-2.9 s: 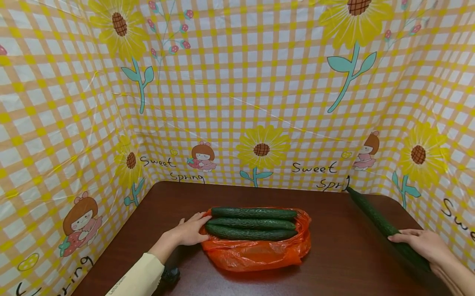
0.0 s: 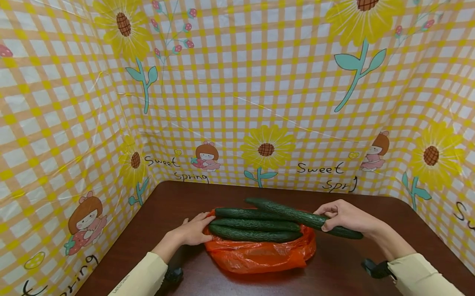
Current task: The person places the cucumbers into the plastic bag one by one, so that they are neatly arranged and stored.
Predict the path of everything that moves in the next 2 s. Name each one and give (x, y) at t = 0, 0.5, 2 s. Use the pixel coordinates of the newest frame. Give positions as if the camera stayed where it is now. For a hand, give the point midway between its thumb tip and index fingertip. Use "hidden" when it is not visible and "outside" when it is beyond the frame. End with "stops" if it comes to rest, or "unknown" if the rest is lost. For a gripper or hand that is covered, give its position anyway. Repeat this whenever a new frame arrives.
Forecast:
long dark green cucumber: (304, 218) (286, 219) (263, 224)
right hand: (328, 220) (312, 220) (288, 224)

